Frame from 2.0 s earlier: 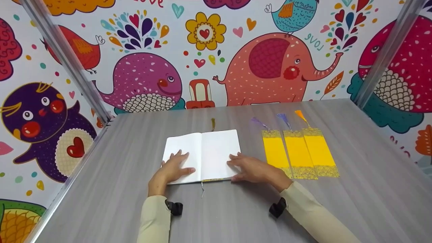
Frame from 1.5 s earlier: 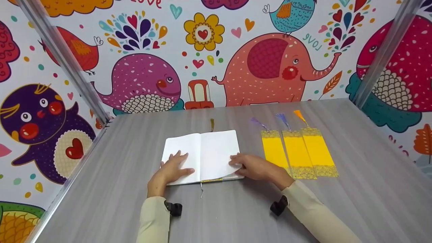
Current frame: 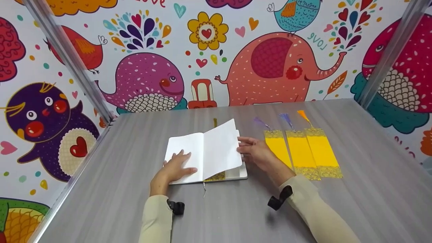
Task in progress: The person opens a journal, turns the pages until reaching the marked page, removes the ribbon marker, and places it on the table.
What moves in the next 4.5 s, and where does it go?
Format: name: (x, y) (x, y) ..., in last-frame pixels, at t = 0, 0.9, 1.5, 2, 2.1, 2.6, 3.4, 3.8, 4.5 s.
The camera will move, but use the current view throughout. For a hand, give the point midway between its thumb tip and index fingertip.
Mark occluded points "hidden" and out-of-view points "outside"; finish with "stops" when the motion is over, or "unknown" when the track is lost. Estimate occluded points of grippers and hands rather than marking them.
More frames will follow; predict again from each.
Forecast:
yellow bookmark with olive tassel: (216, 176) (216, 176) (216, 176) (216, 176) (216, 176) (216, 176) (216, 176) (216, 176) (210, 158)
left hand: (192, 164) (185, 152) (177, 136) (182, 138) (184, 141) (191, 155) (191, 163) (191, 163) unknown
right hand: (237, 146) (213, 148) (202, 171) (201, 178) (201, 179) (203, 181) (204, 180) (207, 166) (219, 148)

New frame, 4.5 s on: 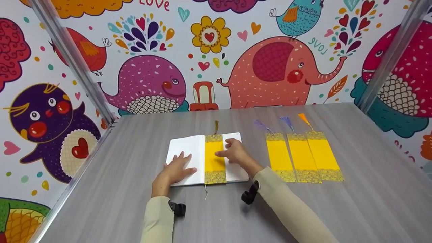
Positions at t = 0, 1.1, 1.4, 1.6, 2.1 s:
yellow bookmark with olive tassel: (215, 159) (215, 159) (215, 159) (216, 161) (224, 154)
right hand: (220, 151) (219, 158) (219, 158) (220, 157) (231, 151)

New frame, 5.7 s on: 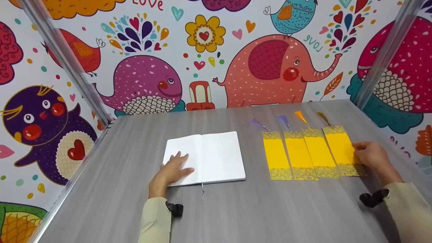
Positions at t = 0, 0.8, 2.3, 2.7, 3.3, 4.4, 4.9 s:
green journal with white pages: (203, 159) (202, 158) (202, 157) (202, 157) (202, 157) (204, 157) (217, 156)
left hand: (190, 165) (191, 165) (173, 162) (167, 162) (162, 165) (173, 145) (196, 140)

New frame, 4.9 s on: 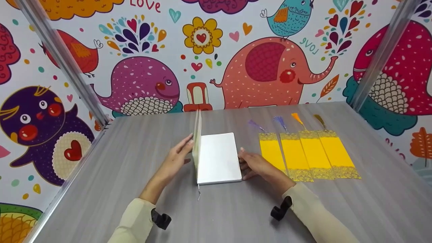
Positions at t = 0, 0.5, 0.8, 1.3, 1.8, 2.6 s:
left hand: (192, 141) (224, 154) (232, 164) (233, 169) (233, 170) (214, 160)

